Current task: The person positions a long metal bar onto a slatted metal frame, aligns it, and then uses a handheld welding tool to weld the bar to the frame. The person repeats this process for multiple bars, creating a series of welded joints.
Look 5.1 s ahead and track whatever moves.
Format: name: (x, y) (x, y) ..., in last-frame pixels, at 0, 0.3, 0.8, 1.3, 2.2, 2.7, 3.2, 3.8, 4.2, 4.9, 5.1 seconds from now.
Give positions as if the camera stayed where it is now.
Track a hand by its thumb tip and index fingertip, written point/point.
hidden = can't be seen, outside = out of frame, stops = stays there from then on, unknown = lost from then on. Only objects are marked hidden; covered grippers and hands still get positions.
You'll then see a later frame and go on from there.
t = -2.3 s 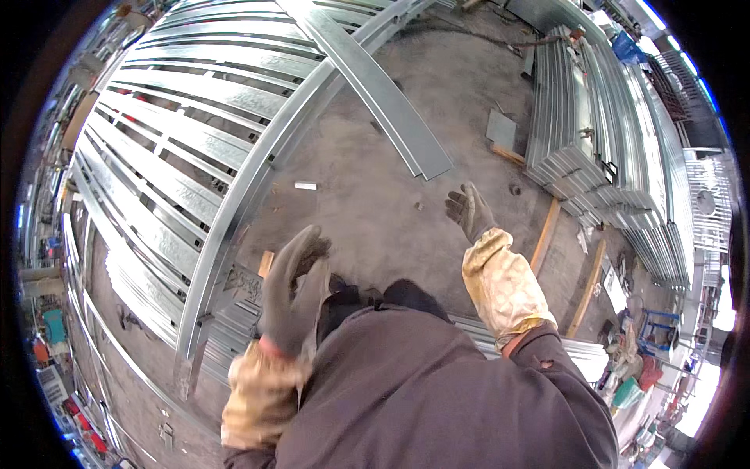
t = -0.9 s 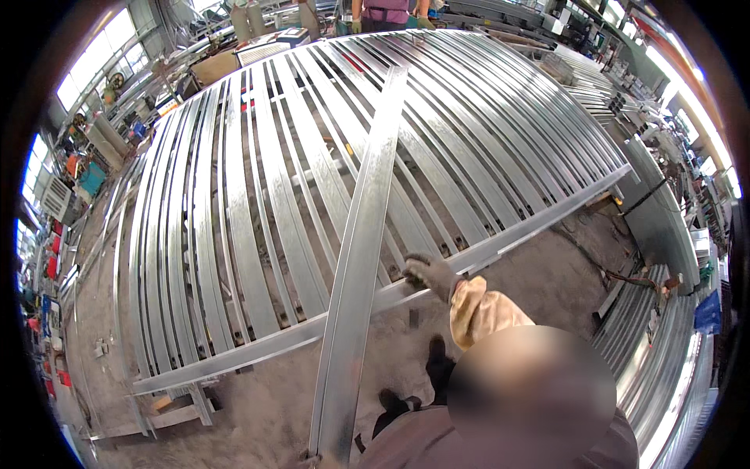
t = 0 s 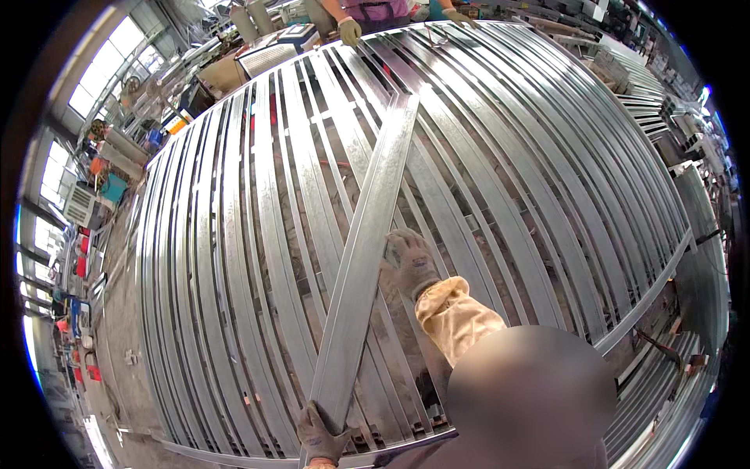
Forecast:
wide flat galvanized metal bar: (368, 249) (366, 262) (409, 287) (458, 350) (536, 303) (537, 287) (538, 284) (542, 284) (542, 285) (358, 403) (321, 416)
narrow square metal tube: (352, 245) (349, 258) (393, 280) (445, 336) (524, 292) (525, 278) (525, 276) (529, 275) (529, 276) (347, 390) (308, 404)
left hand: (353, 435)/(306, 404) (338, 455)/(297, 424) (315, 468)/(285, 436) (286, 467)/(267, 435) (380, 421)/(364, 379) (380, 418)/(365, 381) (380, 419)/(363, 382) (385, 418)/(365, 382) (383, 419)/(363, 384) (406, 386)/(397, 360) (417, 361)/(411, 345)
right hand: (384, 263)/(389, 236) (353, 271)/(345, 243) (386, 315)/(381, 283) (400, 378)/(407, 345) (565, 252)/(570, 238) (550, 246)/(553, 231) (549, 245)/(551, 231) (550, 244)/(552, 231) (550, 246)/(552, 233) (510, 271)/(517, 248) (398, 358)/(394, 337)

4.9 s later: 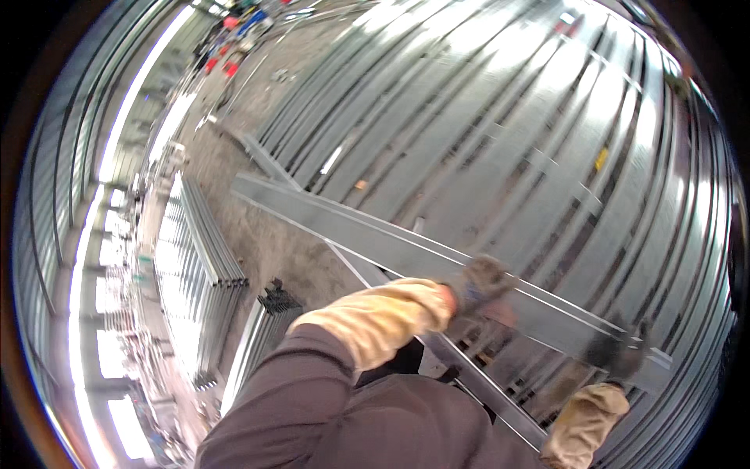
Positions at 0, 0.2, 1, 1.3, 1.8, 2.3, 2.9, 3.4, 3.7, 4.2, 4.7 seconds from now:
wide flat galvanized metal bar: (451, 277) (405, 254) (298, 226) (309, 228) (315, 241) (325, 250) (298, 239) (300, 242) (327, 265) (336, 268) (336, 268)
narrow square metal tube: (457, 258) (433, 234) (369, 221) (380, 229) (394, 249) (403, 260) (363, 263) (382, 241) (400, 245) (429, 247) (437, 221)
left hand: (491, 308)/(516, 282) (520, 301)/(530, 285) (263, 232)/(267, 200) (250, 219)/(258, 194) (256, 206)/(263, 197) (257, 208)/(266, 197) (248, 222)/(254, 195) (251, 220)/(255, 196) (253, 206)/(258, 197) (249, 212)/(256, 204) (238, 216)/(245, 211)
right hand: (631, 328)/(647, 321) (524, 281)/(539, 264) (352, 222)/(359, 204) (353, 223)/(365, 213) (301, 244)/(311, 206) (326, 257)/(326, 210) (326, 245)/(330, 225) (303, 250)/(311, 215) (309, 243)/(330, 226) (403, 252)/(412, 249) (421, 214)/(420, 208)

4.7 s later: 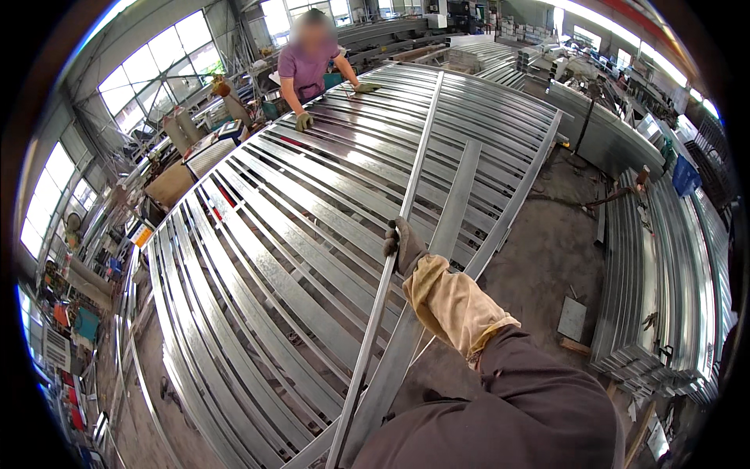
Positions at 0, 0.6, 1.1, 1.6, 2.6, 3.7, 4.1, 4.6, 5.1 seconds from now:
wide flat galvanized metal bar: (424, 293) (424, 293) (424, 293) (424, 293) (418, 304) (528, 383) outside outside outside
narrow square metal tube: (389, 264) (382, 279) (367, 276) (350, 263) (340, 270) stops
left hand: outside/(335, 468) outside (346, 465)/(341, 466) (299, 435)/(291, 432) outside outside/(235, 461) (285, 392)/(280, 369) (441, 442)/(432, 433) outside/(430, 461)
right hand: (397, 218)/(392, 225) (382, 238)/(379, 245) (400, 240)/(407, 231) (430, 271)/(447, 257) (396, 370)/(395, 375) (436, 420)/(428, 398) outside/(504, 460) outside outside

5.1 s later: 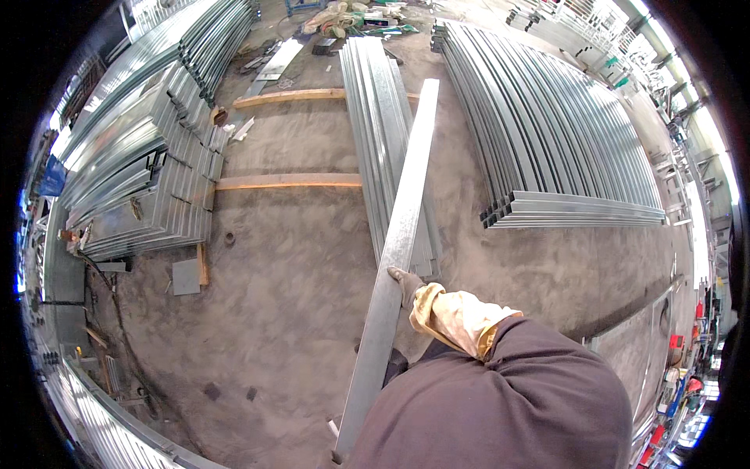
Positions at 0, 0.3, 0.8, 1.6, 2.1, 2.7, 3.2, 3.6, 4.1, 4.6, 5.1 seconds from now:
wide flat galvanized metal bar: (393, 267) (428, 215) (414, 127) (394, 171) (385, 185) (385, 185) hidden hidden hidden hidden hidden
left hand: (341, 443)/(334, 442) (400, 396)/(388, 398) (440, 283)/(423, 291) (409, 264)/(393, 263) (417, 278)/(399, 280) outside outside (449, 459)/(452, 456) (470, 441)/(475, 433) (513, 427)/(517, 418) (538, 415)/(541, 405)
right hand: (390, 270)/(387, 276) (410, 247)/(406, 260) (399, 140)/(394, 149) (405, 194)/(419, 190) (406, 202)/(410, 198) (388, 257)/(387, 252) (325, 347)/(321, 342) (330, 461)/(334, 453) outside outside outside

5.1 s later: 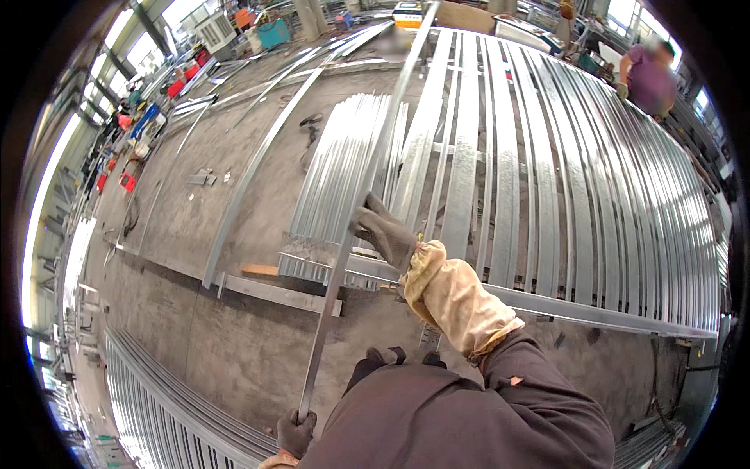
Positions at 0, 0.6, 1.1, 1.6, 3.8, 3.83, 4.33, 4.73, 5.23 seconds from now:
narrow square metal tube: (355, 223) (259, 161) (294, 172) (308, 168) hidden hidden hidden hidden hidden
left hand: (313, 413)/(310, 422) (240, 277)/(239, 281) (280, 262)/(279, 267) (298, 253)/(296, 251) (630, 377)/(630, 369) (633, 378)/(632, 369) (664, 364)/(667, 358) (687, 336)/(693, 325) (684, 331)/(687, 326)
right hand: (359, 213)/(360, 204) (345, 276)/(350, 254) (340, 270)/(340, 253) (342, 268)/(341, 253) (561, 459)/(555, 458) (572, 460)/(567, 460) (628, 432)/(624, 433) (606, 449)/(601, 449) (685, 388)/(684, 388)

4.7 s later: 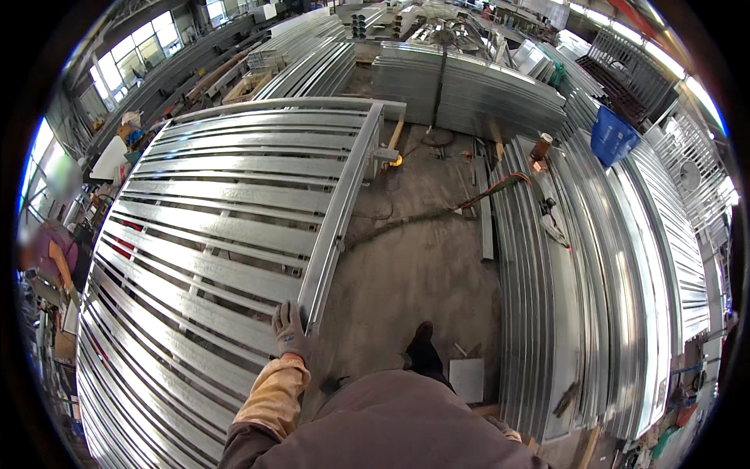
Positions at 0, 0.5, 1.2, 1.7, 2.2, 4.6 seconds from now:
left hand: (312, 327)/(294, 305) (307, 328)/(297, 318) (331, 271)/(312, 259) (331, 246)/(316, 243) (359, 256)/(346, 245) (337, 389)/(333, 392)
right hand: (488, 414)/(485, 415) (444, 219)/(444, 215) (408, 210)/(408, 213) (460, 229)/(460, 231) (428, 254)/(426, 248) (296, 322)/(290, 316)

